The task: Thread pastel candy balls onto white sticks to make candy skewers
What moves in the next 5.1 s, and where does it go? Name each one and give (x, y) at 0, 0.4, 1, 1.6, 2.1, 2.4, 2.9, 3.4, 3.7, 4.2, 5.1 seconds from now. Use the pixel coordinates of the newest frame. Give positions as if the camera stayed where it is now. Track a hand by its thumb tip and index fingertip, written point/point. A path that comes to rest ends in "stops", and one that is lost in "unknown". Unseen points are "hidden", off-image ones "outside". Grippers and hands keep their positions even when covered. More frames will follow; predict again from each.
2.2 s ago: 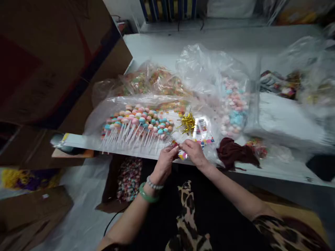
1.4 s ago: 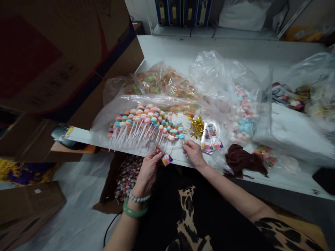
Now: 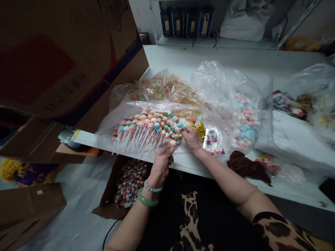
candy skewer with blue end: (175, 120) (179, 145) (180, 156) (177, 157) (186, 148) (182, 144) (186, 139) (185, 135) (195, 140) (190, 155) (188, 153)
clear printed candy wrapper: (169, 150) (176, 160) (169, 158) (167, 155) (176, 156) (182, 157) (182, 152) (183, 150) (174, 146) (171, 147) (166, 147)
right hand: (181, 130)/(180, 135) (185, 152)/(182, 152) (192, 166)/(188, 164) (186, 166)/(184, 167) (191, 160)/(192, 162) (187, 158)/(190, 158) (190, 153)/(193, 153) (189, 148)/(191, 149) (201, 152)/(202, 154) (198, 165)/(198, 167) (199, 163)/(199, 165)

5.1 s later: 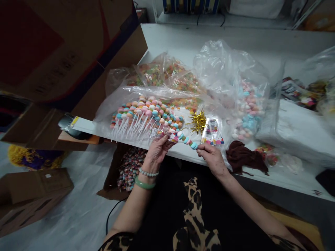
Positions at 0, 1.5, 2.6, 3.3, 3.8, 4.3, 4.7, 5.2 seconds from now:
candy skewer with blue end: (187, 141) (194, 134) (191, 141) (190, 143) (188, 145) (185, 145) (181, 142) (179, 138)
clear printed candy wrapper: (165, 135) (171, 131) (172, 133) (171, 133) (173, 139) (173, 138) (175, 136) (176, 135)
left hand: (168, 134)/(167, 134) (168, 131)/(170, 129) (168, 130)/(171, 131) (174, 133)/(175, 136) (175, 137)/(175, 135) (177, 136)/(178, 135) (179, 138)/(181, 138) (176, 135)/(178, 134)
right hand: (198, 151)/(198, 153) (204, 147)/(203, 148) (206, 151)/(201, 152) (199, 153)/(200, 154) (200, 152)/(200, 153) (195, 155)/(194, 156) (188, 155)/(190, 155) (188, 149)/(188, 150)

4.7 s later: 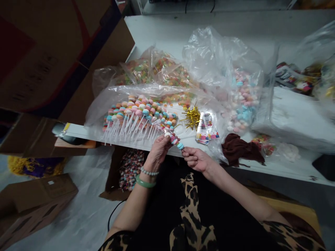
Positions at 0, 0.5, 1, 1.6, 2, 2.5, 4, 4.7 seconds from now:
candy skewer with blue end: (174, 139) (172, 136) (170, 134) (169, 133) (169, 132) (169, 127) (169, 132) (165, 136)
clear printed candy wrapper: (167, 134) (169, 133) (168, 132) (168, 132) (167, 130) (167, 126) (169, 131) (165, 135)
right hand: (182, 152)/(185, 151) (182, 146)/(182, 147) (178, 143)/(178, 144) (177, 140)/(179, 145) (177, 138)/(178, 142) (177, 137)/(175, 140) (181, 146)/(174, 143) (170, 142)/(179, 141)

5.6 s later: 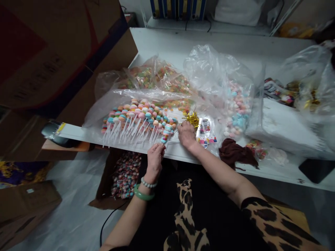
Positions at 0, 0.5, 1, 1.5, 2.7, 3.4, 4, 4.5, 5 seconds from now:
candy skewer with blue end: (167, 132) (174, 131) (176, 137) (182, 181) hidden hidden hidden hidden hidden
clear printed candy wrapper: (167, 131) (174, 129) (176, 137) (183, 183) hidden hidden hidden hidden hidden
gold twist tie: (181, 124) (171, 143) (171, 143) hidden hidden hidden hidden hidden hidden
clear printed candy wrapper: hidden hidden (206, 132) (206, 132) (207, 132) (205, 149) (156, 145) (180, 119) (181, 117)
candy skewer with pink end: hidden hidden hidden hidden (172, 127) (172, 127) (168, 126) (186, 136) (191, 136)
left hand: (164, 144)/(163, 149) (175, 142)/(170, 148) (173, 143)/(172, 151) (168, 167)/(163, 169) (140, 166)/(135, 163) (198, 144)/(197, 142) (161, 147)/(158, 148) (178, 123)/(178, 121) (173, 123)/(173, 119)
right hand: (182, 129)/(180, 130) (172, 143)/(172, 145) (173, 146)/(174, 142) (171, 167)/(171, 174) (210, 131)/(214, 130) (199, 138)/(200, 143) (170, 138)/(168, 137) (192, 144)/(188, 144) (196, 146)/(194, 148)

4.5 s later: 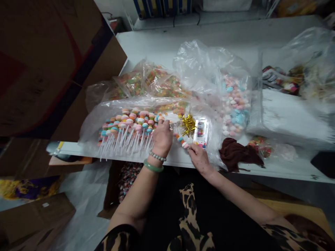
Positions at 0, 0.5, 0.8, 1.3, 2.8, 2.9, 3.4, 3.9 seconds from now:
clear printed candy wrapper: (171, 126) (173, 122) (170, 124) (171, 148) (166, 159) (170, 158) (180, 151) (175, 152)
candy skewer with pink end: (181, 141) (187, 140) (187, 140) (180, 147) (165, 139) (170, 140) (193, 126) (182, 132)
left hand: (171, 128)/(172, 127) (167, 129)/(168, 124) (168, 127)/(167, 125) (173, 138)/(173, 138) (167, 137)/(170, 131) (166, 137)/(172, 133) (178, 141)/(175, 144) (175, 142)/(173, 145)
right hand: (189, 149)/(185, 149) (193, 150)/(191, 153) (195, 151)/(193, 153) (191, 156)/(186, 157) (175, 158)/(174, 155) (177, 154)/(177, 151) (192, 142)/(193, 140) (179, 148)/(182, 139)

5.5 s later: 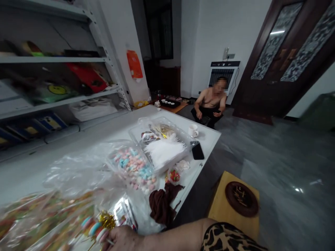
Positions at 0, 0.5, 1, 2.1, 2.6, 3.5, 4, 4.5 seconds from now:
candy skewer with pink end: hidden (94, 229) (101, 227) outside outside (68, 249) outside outside

